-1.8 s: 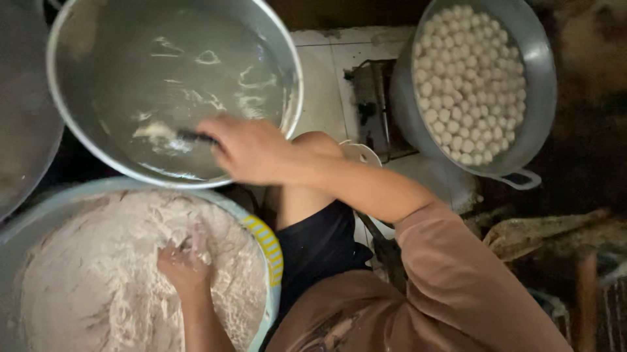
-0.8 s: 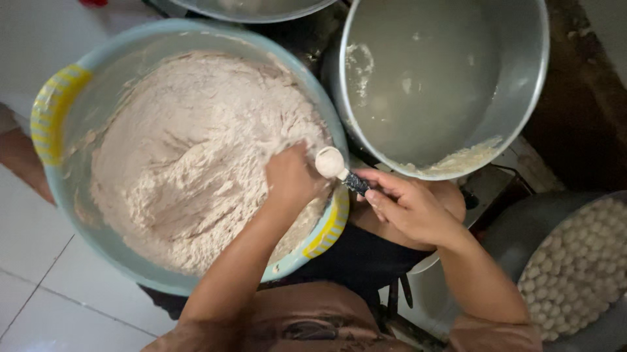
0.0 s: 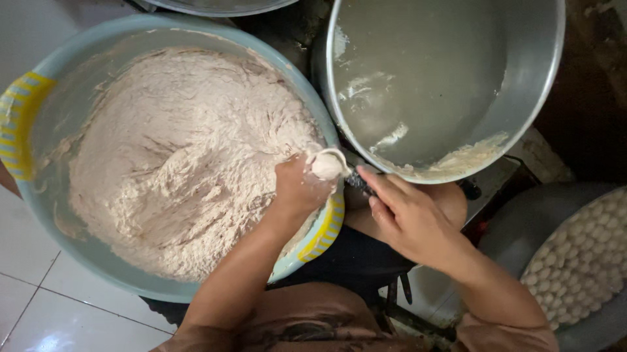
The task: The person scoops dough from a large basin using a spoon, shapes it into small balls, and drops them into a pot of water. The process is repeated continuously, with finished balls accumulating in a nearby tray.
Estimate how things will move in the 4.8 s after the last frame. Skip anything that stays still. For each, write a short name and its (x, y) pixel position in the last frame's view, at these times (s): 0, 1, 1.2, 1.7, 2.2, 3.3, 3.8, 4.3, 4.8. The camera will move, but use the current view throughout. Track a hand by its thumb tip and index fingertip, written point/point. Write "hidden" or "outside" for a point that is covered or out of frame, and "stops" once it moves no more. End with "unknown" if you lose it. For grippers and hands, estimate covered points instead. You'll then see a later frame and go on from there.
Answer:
small spoon with black handle: (349, 173) (406, 112) (359, 161) (384, 127) (354, 163) (398, 64) (403, 82) (337, 166) (376, 120)
small dough ball: hidden (310, 159) (320, 163) (366, 109) hidden hidden hidden hidden hidden
small dough ball: hidden hidden hidden hidden hidden hidden hidden (312, 156) (360, 99)
left hand: (339, 168)/(328, 158) (331, 147)/(325, 147) (340, 159)/(322, 145) (332, 156)/(296, 150) (339, 162)/(324, 152) (300, 155)/(301, 134) (314, 126)/(302, 143) (322, 157)/(309, 143) (317, 157)/(302, 142)
right hand: (372, 204)/(361, 167) (412, 143)/(409, 117) (382, 189)/(372, 153) (401, 156)/(393, 121) (376, 191)/(366, 158) (408, 95)/(412, 63) (407, 114)/(412, 90) (358, 192)/(346, 158) (391, 150)/(384, 119)

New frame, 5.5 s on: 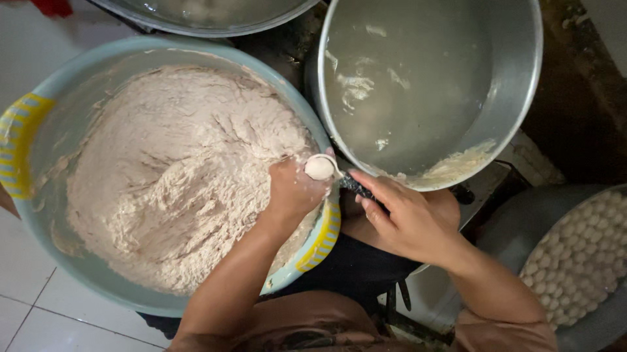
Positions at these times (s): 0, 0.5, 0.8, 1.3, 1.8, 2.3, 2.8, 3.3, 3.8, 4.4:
small spoon with black handle: (343, 179) (368, 141) (386, 93) (375, 150) (356, 169) (362, 168) (378, 154) (357, 173) (324, 182) (273, 173)
small dough ball: (318, 168) (351, 120) hidden hidden hidden hidden hidden hidden hidden hidden
small dough ball: hidden hidden hidden (312, 163) (336, 151) hidden hidden hidden hidden hidden
small dough ball: hidden hidden hidden hidden hidden (317, 168) (359, 132) hidden hidden hidden
left hand: (334, 156)/(323, 168) (262, 100)/(227, 103) (295, 141)/(270, 137) (332, 157)/(315, 162) (327, 162)/(306, 159) (334, 159)/(319, 154) (332, 162)/(311, 157) (337, 171)/(321, 161) (284, 189)/(255, 178) (221, 175)/(208, 159)
right hand: (366, 204)/(353, 172) (390, 168)/(375, 139) (395, 123)/(398, 90) (397, 172)/(385, 155) (383, 192)/(369, 162) (385, 191)/(376, 158) (395, 184)/(386, 150) (383, 200)/(374, 166) (338, 201)/(333, 176) (283, 186)/(272, 165)

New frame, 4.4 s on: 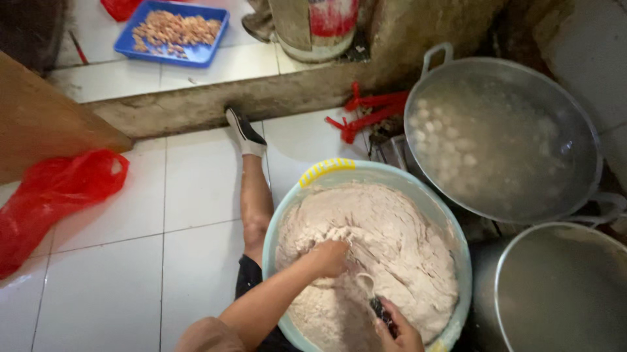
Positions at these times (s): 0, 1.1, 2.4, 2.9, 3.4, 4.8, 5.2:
small spoon with black handle: (375, 302) (389, 318) outside outside outside outside outside
left hand: (346, 269)/(345, 253) (356, 276)/(350, 261) (365, 294)/(359, 279) (365, 295)/(363, 281) (375, 294)/(371, 281) stops
right hand: (375, 318)/(379, 296) (367, 302)/(377, 280) outside outside outside outside outside

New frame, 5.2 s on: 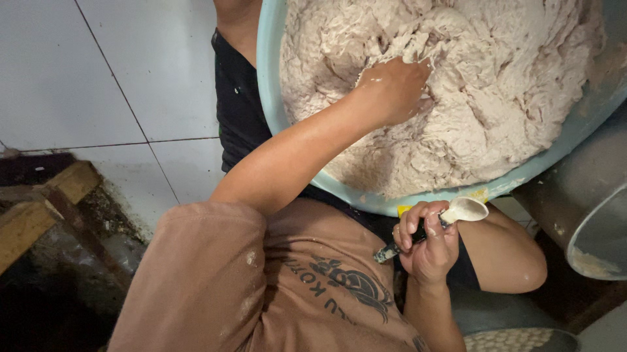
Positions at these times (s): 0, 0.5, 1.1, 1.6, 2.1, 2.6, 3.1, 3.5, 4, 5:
small spoon with black handle: (431, 227) (431, 222) (550, 220) outside outside outside outside outside (626, 232) (621, 236)
left hand: (422, 103)/(418, 74) (425, 102)/(419, 77) (441, 33)/(402, 17) (414, 12)/(370, 6) (401, 44)/(376, 22) (405, 52)/(388, 26) (403, 50)/(386, 24) (402, 50)/(384, 26) (403, 47)/(383, 26) (397, 45)/(370, 30)
right hand: (435, 214)/(428, 212) (428, 216)/(426, 206) (618, 242)/(595, 244) (605, 226)/(600, 226) (617, 243)/outside (626, 245)/(616, 243) (616, 242)/(611, 243) (608, 240)/(609, 236) (606, 242)/(616, 235) (600, 244)/(616, 238)

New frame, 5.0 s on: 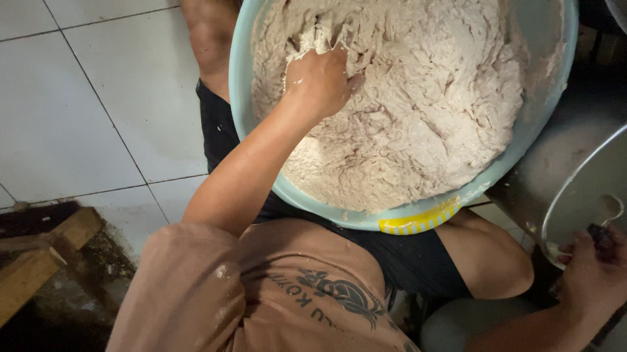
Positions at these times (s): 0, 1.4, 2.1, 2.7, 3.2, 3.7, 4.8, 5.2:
small spoon with black handle: (601, 230) (557, 205) (498, 199) (556, 206) (496, 207) (552, 204) (561, 209) (481, 205)
small dough ball: hidden hidden (470, 170) (547, 182) hidden hidden hidden hidden
small dough ball: hidden hidden hidden hidden (491, 185) (538, 179) hidden hidden
small dough ball: hidden hidden hidden hidden hidden hidden (450, 161) (478, 181)
left hand: (360, 78)/(335, 67) (408, 101)/(365, 94) (464, 173)/(462, 158) (474, 161)/(453, 160) (456, 182)/(453, 166) (471, 168)/(448, 156) (471, 170)/(451, 160) (448, 184)/(446, 168)
right hand: (583, 240)/(597, 232) (554, 221)/(564, 207) (494, 228)/(510, 203) (553, 231)/(570, 213) (494, 232)/(505, 203) (549, 226)/(564, 214) (547, 229)/(568, 211) (478, 233)/(489, 203)

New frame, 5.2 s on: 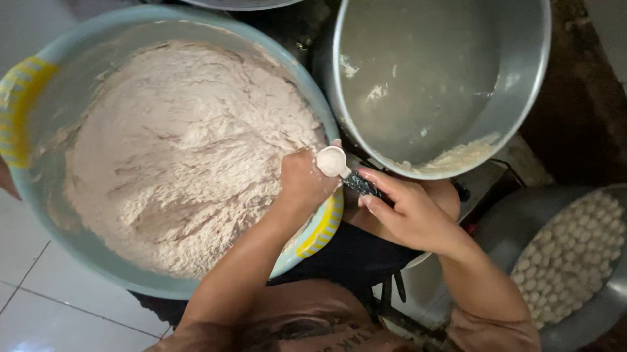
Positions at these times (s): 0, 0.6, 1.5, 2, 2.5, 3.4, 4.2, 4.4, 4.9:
small spoon with black handle: (350, 176) (401, 92) (354, 168) (411, 131) (360, 168) (349, 174) (396, 83) (413, 85) (346, 165)
small dough ball: hidden hidden hidden (316, 151) (341, 151) hidden hidden hidden hidden
left hand: (339, 168)/(325, 159) (304, 141)/(278, 124) (337, 158)/(320, 148) (333, 143)/(319, 147) (336, 167)/(316, 154) (336, 167)/(319, 158) (318, 151)/(303, 147) (332, 136)/(322, 141) (333, 154)/(318, 146)
right hand: (367, 199)/(356, 168) (412, 120)/(416, 91) (375, 190)/(362, 165) (416, 159)/(412, 132) (381, 193)/(366, 163) (368, 196)/(355, 169) (406, 115)/(413, 85) (418, 122)/(419, 100) (372, 185)/(358, 163)

